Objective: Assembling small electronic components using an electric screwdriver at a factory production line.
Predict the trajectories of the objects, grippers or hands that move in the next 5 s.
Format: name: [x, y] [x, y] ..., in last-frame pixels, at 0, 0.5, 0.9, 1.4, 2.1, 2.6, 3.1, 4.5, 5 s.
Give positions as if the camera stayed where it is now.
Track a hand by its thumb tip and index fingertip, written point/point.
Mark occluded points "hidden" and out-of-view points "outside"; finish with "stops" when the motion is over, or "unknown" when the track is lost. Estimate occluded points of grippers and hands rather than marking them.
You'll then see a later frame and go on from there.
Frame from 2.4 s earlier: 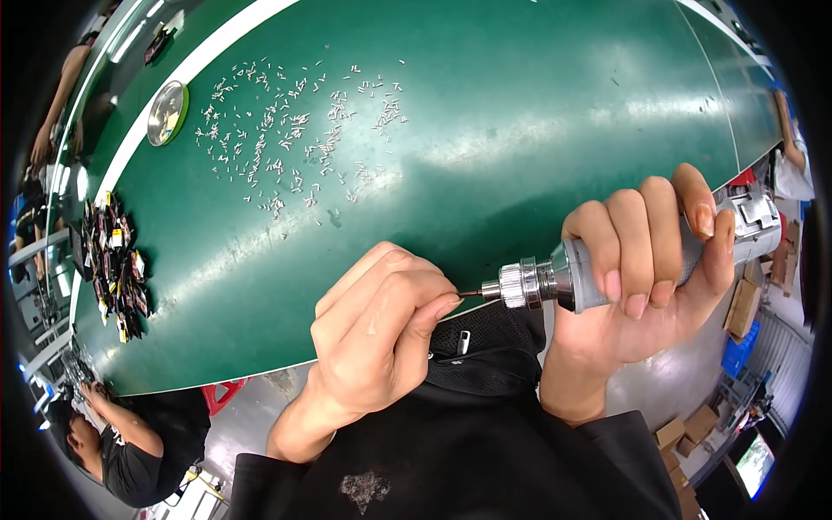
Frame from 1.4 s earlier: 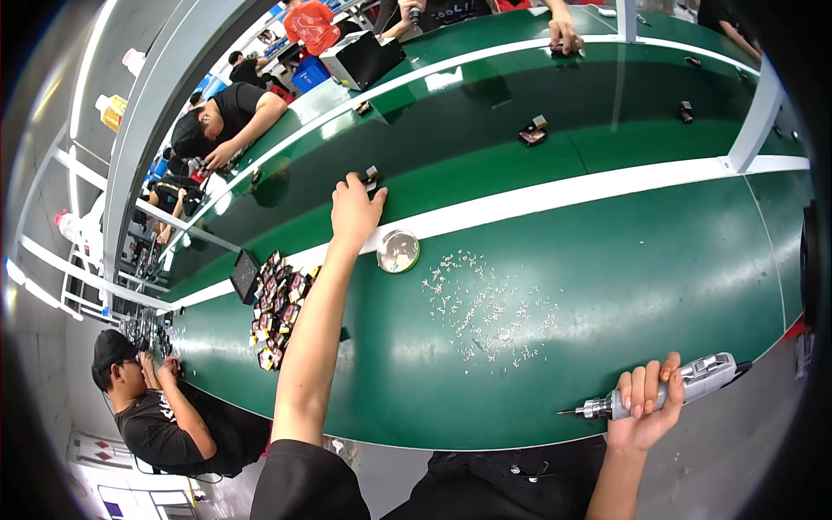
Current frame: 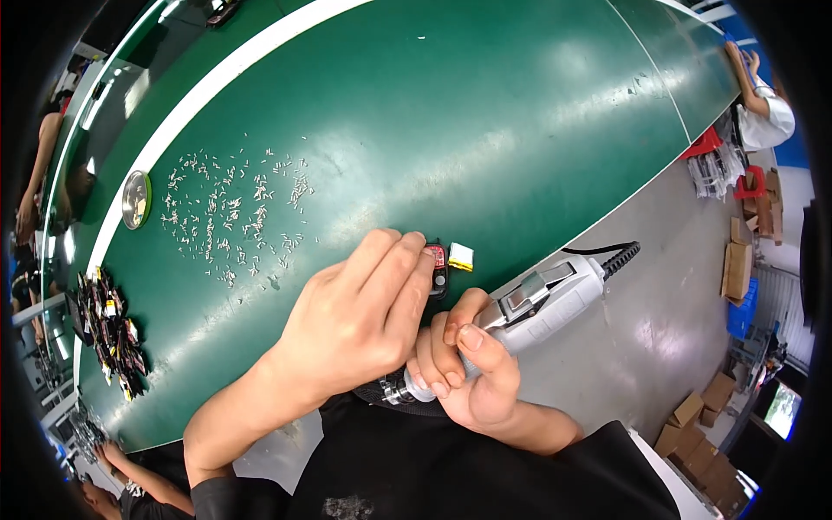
grey electric screwdriver: [501, 325] [518, 310] [595, 252] [561, 241] [565, 274] [554, 237] [510, 246] [511, 244] [500, 239]
small black module with battery: [437, 268] [445, 279] [442, 284] [443, 278] [438, 311] [81, 344] hidden hidden hidden
left hand: [410, 280]/[424, 255] [399, 330]/[417, 274] [404, 326]/[423, 279] [407, 313]/[424, 279] [406, 339]/[411, 298] [106, 340]/[89, 331] [173, 237]/[162, 222] [162, 232]/[156, 220] [178, 274]/[173, 272]
right hand: [464, 326]/[459, 337] [493, 330]/[477, 332] [743, 243]/[653, 229] [707, 211]/[610, 217] [578, 326]/[580, 278] [570, 236]/[549, 231] [527, 223]/[512, 238] [529, 219]/[512, 238] [518, 220]/[499, 240]

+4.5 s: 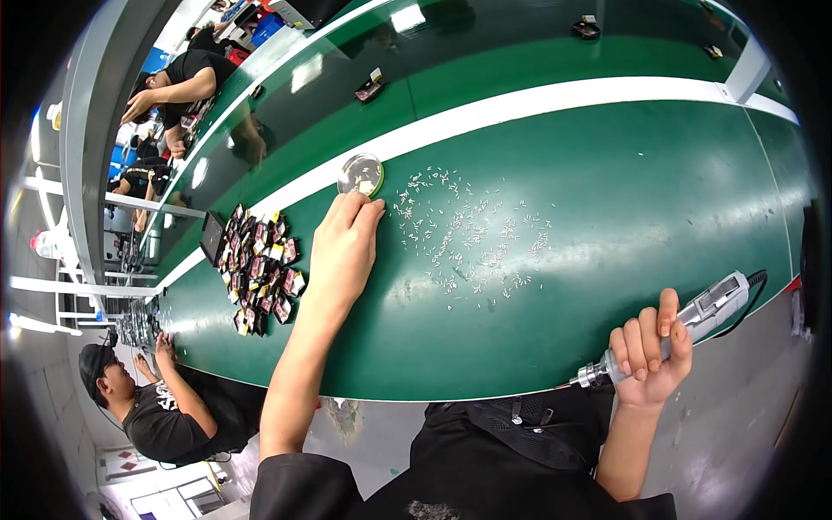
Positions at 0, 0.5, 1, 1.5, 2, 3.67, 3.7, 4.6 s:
grey electric screwdriver: [666, 333] [664, 327] [673, 355] [672, 368] [677, 369] [678, 334] [679, 338] [649, 382]
small black module with battery: [370, 88] [370, 88] [370, 88] [370, 88] [370, 88] [577, 252] [606, 280] [639, 319]
tiny silver screw: hidden hidden [528, 353] [541, 383] [559, 381] hidden hidden hidden
left hand: [378, 217]/[379, 205] [395, 261]/[395, 257] [510, 360]/[512, 356] [537, 378]/[550, 386] [556, 378]/[549, 377] [501, 241]/[533, 202] [526, 281]/[564, 244] [590, 327]/[601, 312]
right hand: [682, 319]/[667, 329] [678, 317]/[662, 328] [730, 322]/[711, 335] [747, 340]/[729, 343] [746, 348]/[726, 350] [689, 315]/[676, 324] [690, 317]/[677, 327] [638, 386]/[626, 392]

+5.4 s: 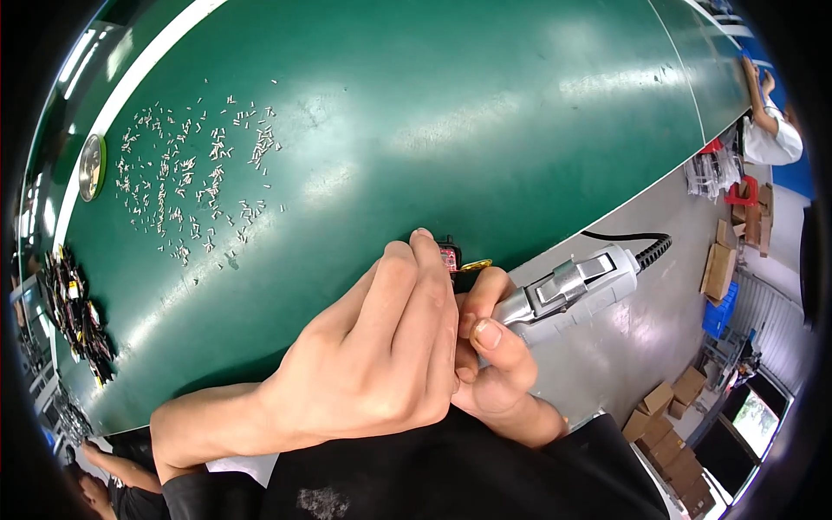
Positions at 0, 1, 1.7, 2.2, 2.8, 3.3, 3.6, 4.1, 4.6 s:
grey electric screwdriver: [526, 305] [621, 251] [622, 288] [649, 314] [582, 254] [544, 239] [556, 251] [558, 284] [546, 316]
small black module with battery: [450, 260] [442, 263] [449, 281] [419, 338] [47, 330] hidden hidden hidden hidden
tiny silver screw: hidden hidden hidden hidden hidden hidden hidden [272, 320] [316, 372]
left hand: [395, 318]/[417, 263] [398, 296]/[416, 263] [408, 308]/[425, 271] [408, 340]/[420, 292] [79, 316]/[59, 302] [122, 207]/[118, 193] [121, 212]/[115, 214] [266, 328]/[256, 329] [309, 366]/[325, 369]
right hand: [479, 323]/[476, 321] [759, 263]/[696, 253] [717, 366]/[664, 309] [656, 407]/[660, 351] [620, 249]/[583, 249] [593, 234]/[554, 243] [595, 244]/[561, 254] [688, 221]/[645, 252] [727, 249]/[674, 284]

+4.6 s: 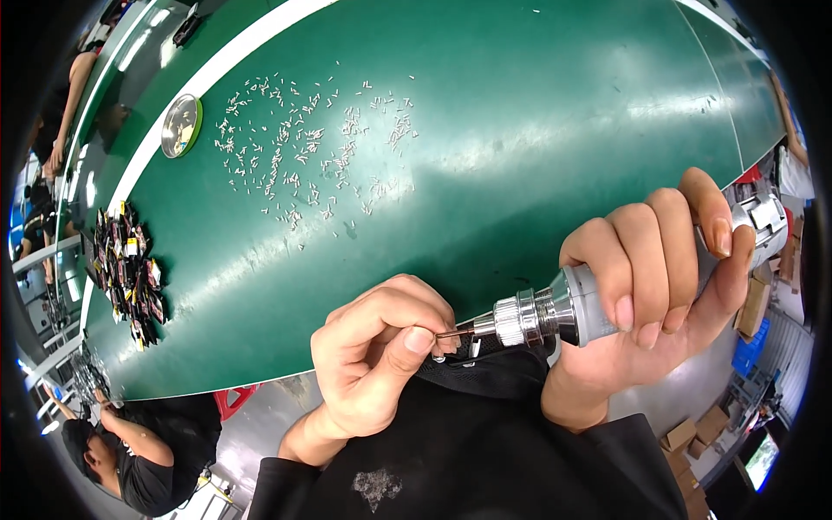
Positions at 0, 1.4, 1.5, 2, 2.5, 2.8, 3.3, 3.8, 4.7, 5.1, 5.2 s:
grey electric screwdriver: [643, 276] [614, 226] [610, 223] [630, 223] [661, 296] [649, 293] [611, 301] [604, 298] [688, 234] [683, 248] [688, 252]
small black module with battery: [186, 27] [173, 52] [171, 60] [332, 56] [527, 227] [536, 223] [541, 226] [561, 246] [552, 256] [556, 255] [561, 253]
left hand: [434, 328]/[443, 334] [175, 55]/[149, 59] [176, 61]/[150, 62] [300, 73]/[342, 7] [475, 250]/[537, 210] [474, 245]/[533, 203] [498, 241]/[528, 201] [495, 297]/[530, 236] [497, 276]/[526, 242] [508, 278]/[528, 247] [512, 276]/[531, 245]
right hand: [749, 230]/[720, 247] [627, 208]/[608, 220] [618, 207]/[603, 218] [618, 216]/[600, 232] [673, 311]/[652, 310] [658, 304]/[640, 305] [584, 314]/[572, 316] [554, 305]/[551, 304] [778, 233]/[732, 220] [777, 282]/[726, 258] [769, 294]/[721, 266]

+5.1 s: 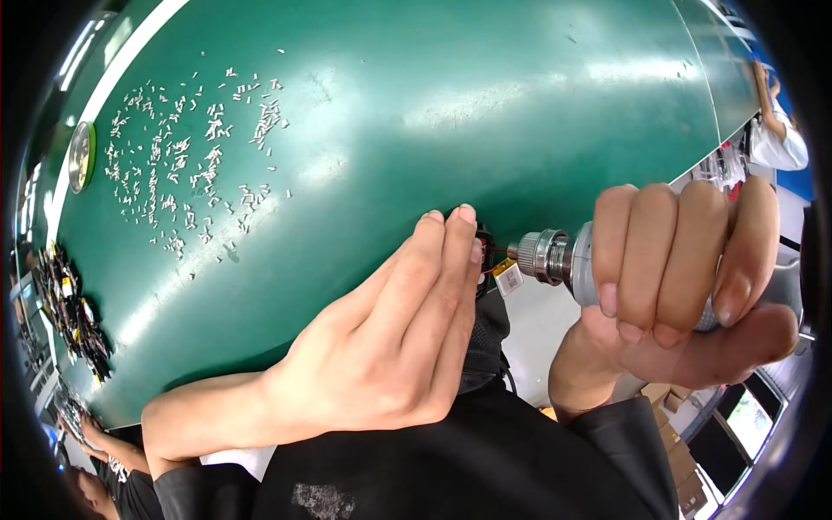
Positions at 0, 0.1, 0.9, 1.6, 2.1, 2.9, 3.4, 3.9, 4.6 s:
grey electric screwdriver: [670, 266] [679, 278] [667, 230] [585, 218] [592, 226] [610, 325] [620, 331] [613, 278] [572, 220]
small black module with battery: [485, 255] [492, 251] [65, 323] hidden hidden hidden hidden hidden hidden
tiny silver screw: hidden hidden hidden hidden hidden [321, 367] [349, 368] [402, 330] hidden
left hand: [428, 282]/[448, 246] [432, 279]/[452, 243] [74, 332]/[55, 316] [112, 182]/[106, 163] [108, 197]/[101, 196] [299, 363]/[331, 357] [328, 357]/[355, 367] [397, 328]/[381, 319] [91, 78]/[74, 80]
right hand: [796, 342]/[734, 292] [785, 364]/[726, 306] [701, 225]/[670, 214] [633, 186]/[604, 203] [633, 195]/[600, 212] [780, 277]/[743, 304] [784, 297]/[744, 305] [737, 225]/[702, 253] [609, 181]/[577, 198]

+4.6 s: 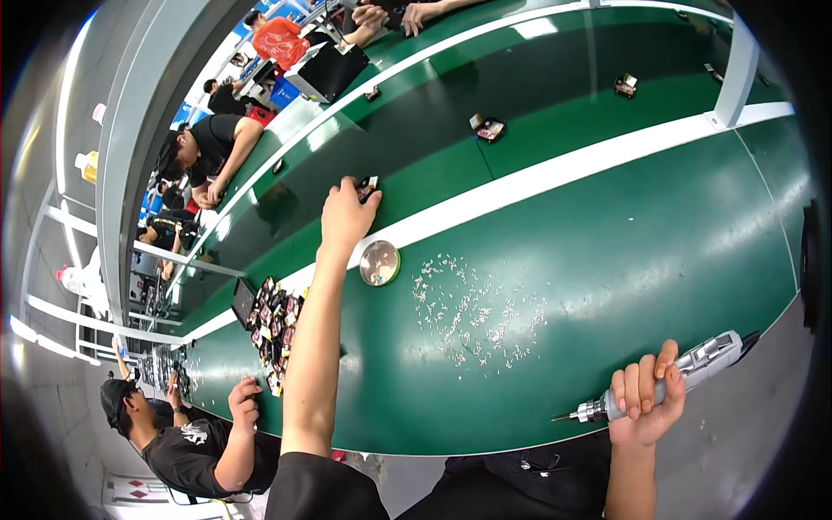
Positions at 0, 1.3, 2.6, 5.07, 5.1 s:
grey electric screwdriver: [660, 383] [645, 431] [696, 407] [661, 384] [662, 385]
small black module with battery: [365, 191] [619, 379] [615, 411] hidden hidden
left hand: [375, 195]/[355, 184] [587, 386]/[609, 364] [580, 426]/[600, 404] [416, 308]/[417, 300] [416, 308]/[417, 300]
right hand: [680, 363]/[665, 373] [624, 438]/[617, 443] [757, 396]/[723, 399] [685, 363]/[670, 376] [685, 364]/[670, 377]

